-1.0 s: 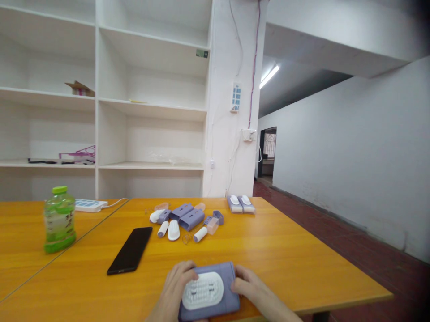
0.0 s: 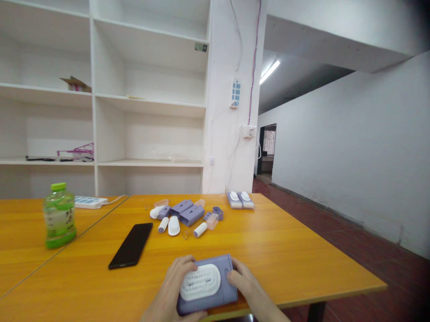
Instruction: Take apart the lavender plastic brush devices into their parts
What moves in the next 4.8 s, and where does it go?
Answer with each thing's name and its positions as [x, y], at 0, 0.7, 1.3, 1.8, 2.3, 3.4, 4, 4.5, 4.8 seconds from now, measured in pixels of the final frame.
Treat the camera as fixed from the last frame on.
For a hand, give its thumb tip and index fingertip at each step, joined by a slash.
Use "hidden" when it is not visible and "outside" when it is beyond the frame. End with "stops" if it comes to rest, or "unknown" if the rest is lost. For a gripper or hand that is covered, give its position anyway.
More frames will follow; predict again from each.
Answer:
lavender brush housing: [204, 288] [203, 289] [202, 289] [199, 289] [199, 290] [177, 256] [171, 257] stops
white oval brush head: [200, 281] [199, 280] [198, 279] [196, 277] [196, 276] [177, 243] [173, 244] stops
lavender end cap: [231, 277] [228, 281] [224, 281] [220, 278] [226, 276] [257, 249] [263, 244] stops
small lavender plate: hidden hidden hidden hidden hidden [223, 252] [224, 248] [223, 251] [216, 243]
left hand: [195, 307]/[196, 268] [194, 311]/[200, 264] [196, 314]/[199, 265] [196, 312]/[201, 266] [195, 310]/[200, 265] [178, 263]/[176, 237] [229, 266]/[225, 234] [231, 260]/[223, 246] [228, 241]/[224, 244]
right hand: [225, 273]/[214, 262] [223, 271]/[213, 266] [222, 267]/[217, 276] [223, 265]/[226, 274] [226, 262]/[233, 272] [254, 239]/[265, 255] [234, 247]/[225, 237] [232, 254]/[229, 258] [236, 250]/[229, 256]

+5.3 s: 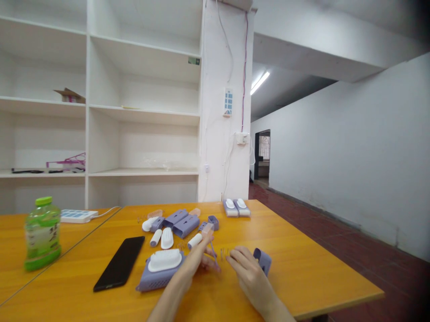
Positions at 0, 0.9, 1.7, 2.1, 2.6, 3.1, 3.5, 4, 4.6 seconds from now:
lavender brush housing: [161, 275] [161, 275] [161, 275] [161, 275] [161, 275] [177, 276] [197, 300] [188, 295] [189, 298]
white oval brush head: [165, 259] [165, 259] [165, 259] [165, 259] [165, 259] [176, 264] [197, 281] [192, 278] [193, 280]
lavender end cap: [263, 261] [246, 254] [249, 262] [246, 254] [217, 238] stops
small lavender plate: [212, 259] [202, 248] stops
metal coil spring: [226, 255] [236, 249] [237, 263] [230, 249] hidden hidden hidden hidden hidden
left hand: [212, 233]/[216, 256] [246, 264]/[248, 255] [233, 259]/[238, 266] [220, 245]/[226, 230] [192, 254]/[196, 240] [176, 289]/[173, 247] [192, 314]/[184, 257] [189, 312]/[179, 258] [187, 315]/[184, 270]
right hand: [236, 264]/[222, 263] [251, 247]/[244, 243] [251, 277]/[239, 248] [244, 264]/[247, 240] [217, 247]/[223, 227] [213, 264]/[207, 254] [194, 291]/[209, 250] [188, 291]/[204, 251] [190, 287]/[202, 253]

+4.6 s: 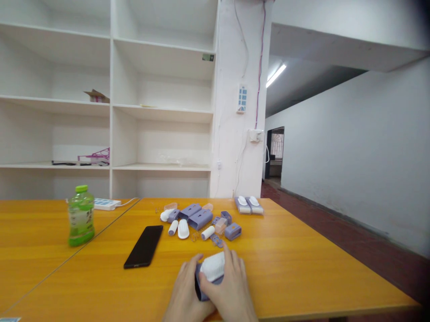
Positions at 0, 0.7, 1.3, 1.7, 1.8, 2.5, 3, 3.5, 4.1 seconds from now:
lavender brush housing: [209, 282] [208, 281] [208, 284] [210, 285] [210, 284] [217, 274] [214, 273] [191, 248] [193, 282]
white oval brush head: [213, 266] [215, 261] [211, 265] [210, 267] [210, 266] [226, 221] [239, 241] stops
left hand: [207, 296]/[202, 257] [207, 293]/[203, 257] [210, 300]/[203, 257] [210, 305]/[208, 258] [210, 305]/[207, 258] [211, 301]/[206, 259] [208, 297]/[204, 258] [186, 247]/[189, 248] [174, 278]/[189, 257]
right hand: [209, 272]/[219, 243] [209, 265]/[221, 241] [204, 272]/[208, 262] [202, 272]/[204, 263] [203, 269]/[205, 262] [219, 220]/[224, 229] [253, 256]/[251, 258] [249, 271]/[243, 260] [250, 270]/[244, 260]

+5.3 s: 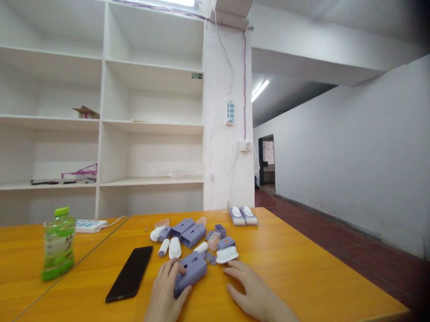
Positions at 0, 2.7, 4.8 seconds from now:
lavender brush housing: [189, 272] [196, 248] [196, 248]
lavender brush device with white head: [236, 216] [264, 232] [234, 233]
clear plastic cover: hidden [256, 212] [223, 242]
lavender end cap: hidden [273, 249] [244, 224]
right hand: [232, 288]/[225, 271] [263, 210]/[250, 217] [238, 219]/[238, 223]

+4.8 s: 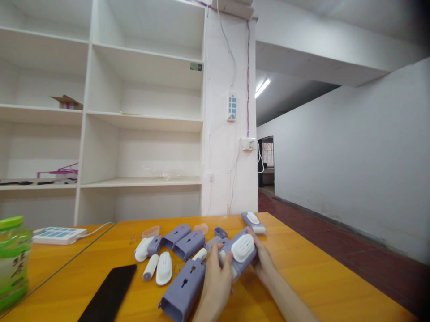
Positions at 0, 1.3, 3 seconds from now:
lavender brush device with white head: [241, 252] [253, 248] [269, 312]
clear plastic cover: [227, 265] [195, 238] [183, 255]
white lint roller: [230, 266] [236, 252] outside
lavender end cap: [252, 238] [267, 246] [288, 292]
left hand: [231, 251]/[228, 248] [195, 241]/[191, 230] outside/[251, 320]
right hand: [245, 232]/[244, 236] [263, 232]/[262, 236] outside/[261, 286]

